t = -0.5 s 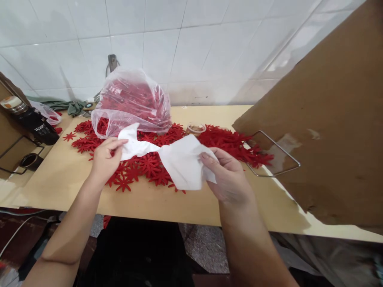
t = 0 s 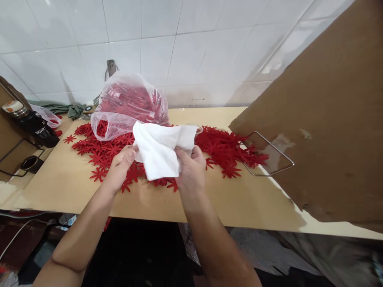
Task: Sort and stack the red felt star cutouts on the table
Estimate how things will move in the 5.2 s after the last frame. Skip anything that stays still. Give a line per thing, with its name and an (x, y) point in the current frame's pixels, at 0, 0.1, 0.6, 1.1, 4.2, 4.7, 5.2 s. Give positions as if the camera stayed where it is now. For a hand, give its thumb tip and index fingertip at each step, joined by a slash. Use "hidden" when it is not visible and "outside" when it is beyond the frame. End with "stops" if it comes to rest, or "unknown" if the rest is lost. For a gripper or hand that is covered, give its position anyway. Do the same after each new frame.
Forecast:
white tissue: (163, 149) (161, 152) (156, 159) (146, 184) hidden hidden hidden
right hand: (177, 147)/(185, 145) (172, 152)/(180, 150) (177, 162)/(192, 147) (149, 188)/(147, 178) unknown

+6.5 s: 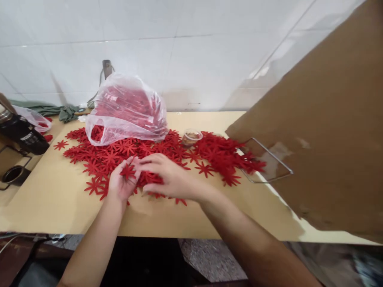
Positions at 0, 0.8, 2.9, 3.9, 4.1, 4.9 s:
red felt star cutout: (128, 171) (140, 176) hidden hidden hidden hidden
left hand: (125, 161)/(132, 157) (138, 164)/(143, 159) (167, 150)/(156, 138) (170, 156)/(154, 142) (179, 160)/(164, 141) (171, 159)/(155, 146)
right hand: (145, 177)/(139, 167) (172, 144)/(170, 143) (181, 152)/(156, 141) (182, 158)/(152, 143) (184, 157)/(154, 142) (177, 156)/(152, 147)

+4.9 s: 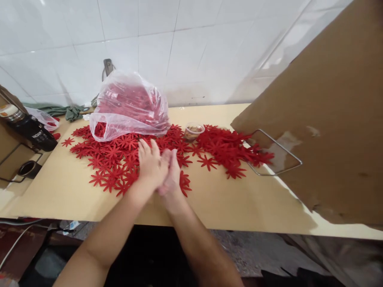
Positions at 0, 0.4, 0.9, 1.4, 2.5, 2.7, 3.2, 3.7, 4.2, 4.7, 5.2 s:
red felt star cutout: hidden hidden (150, 158) (149, 158) (152, 162) (157, 163) (175, 161) (209, 169) (203, 170) (171, 177) (156, 179)
left hand: (170, 149)/(155, 139) (170, 150)/(157, 140) (145, 145)/(150, 147) (149, 161)/(146, 159) (152, 161)/(150, 159) (154, 162)/(153, 161) (155, 156)/(158, 151) (199, 134)/(200, 128) (209, 124)/(200, 126) (177, 174)/(172, 175) (154, 179)/(151, 184)
right hand: (175, 146)/(151, 140) (175, 146)/(152, 143) (155, 158)/(157, 157) (148, 161)/(154, 162) (187, 128)/(187, 133) (163, 150)/(167, 158) (173, 163)/(173, 161) (213, 170)/(211, 171) (208, 170)/(205, 169) (182, 184)/(172, 172) (149, 184)/(153, 176)

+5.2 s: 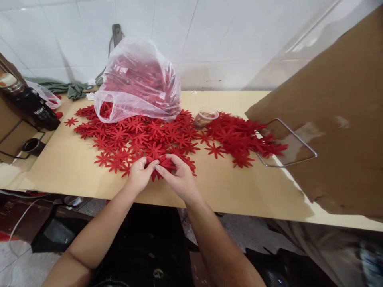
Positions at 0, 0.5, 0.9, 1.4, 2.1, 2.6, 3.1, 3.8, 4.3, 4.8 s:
red felt star cutout: (162, 163) (176, 152) (162, 158) (160, 158) (241, 159) (214, 154) stops
red felt star cutout: (215, 150) (215, 150) (215, 150) (215, 150) (217, 151) (181, 153) (171, 154) (164, 155) (162, 154) (165, 151)
left hand: (161, 162)/(157, 167) (152, 160)/(148, 162) (151, 156)/(149, 160) (160, 157)/(159, 158) (220, 151)/(222, 154) (189, 155)/(188, 153) (169, 153)/(167, 153) (162, 145)/(160, 152) (159, 145)/(157, 152) (168, 157)/(164, 152)
right hand: (157, 166)/(160, 159) (173, 151)/(176, 151) (169, 149)/(169, 157) (162, 155)/(164, 150) (245, 153)/(242, 159) (187, 152)/(183, 149) (178, 147)/(173, 144) (183, 142)/(183, 146) (176, 141)/(178, 144) unknown

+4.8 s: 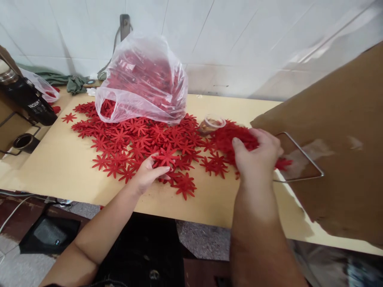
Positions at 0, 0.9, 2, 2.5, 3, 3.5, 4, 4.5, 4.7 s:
red felt star cutout: (167, 156) (170, 156) (166, 158) (161, 158) (160, 158) (159, 154) (172, 149) stops
left hand: (172, 166)/(168, 159) (168, 160)/(168, 156) (173, 164)/(164, 156) (160, 154)/(160, 151) (159, 156)/(157, 155) (157, 152)/(151, 162) (161, 154)/(158, 163) (165, 157)/(163, 153) (172, 165)/(166, 158)

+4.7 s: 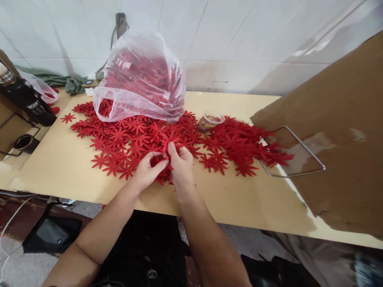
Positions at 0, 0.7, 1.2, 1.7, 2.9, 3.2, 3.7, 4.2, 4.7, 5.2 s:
red felt star cutout: (171, 146) (201, 141) hidden hidden hidden hidden hidden hidden hidden hidden
red felt star cutout: hidden hidden hidden (188, 139) (181, 148) (186, 145) (194, 141) (203, 143) (256, 130) (264, 131)
small bunch of red felt stars: (158, 161) (158, 160) (158, 156) (157, 158) (155, 154) (165, 157) (167, 152) (173, 156) (171, 163) (174, 160)
left hand: (170, 162)/(164, 156) (163, 158)/(158, 154) (168, 161)/(166, 161) (170, 161)/(166, 156) (157, 152)/(155, 147) (176, 163)/(169, 155) (173, 156)/(171, 155) (181, 158)/(174, 156) (182, 160)/(175, 160) (183, 157)/(176, 159)
right hand: (170, 143)/(170, 149) (204, 129)/(203, 134) (173, 152)/(177, 137) (182, 139)/(182, 137) (167, 152)/(171, 152) (172, 149)/(174, 150) (176, 146)/(177, 146) (184, 146)/(187, 146) (224, 130)/(232, 131) (240, 128)/(250, 125)

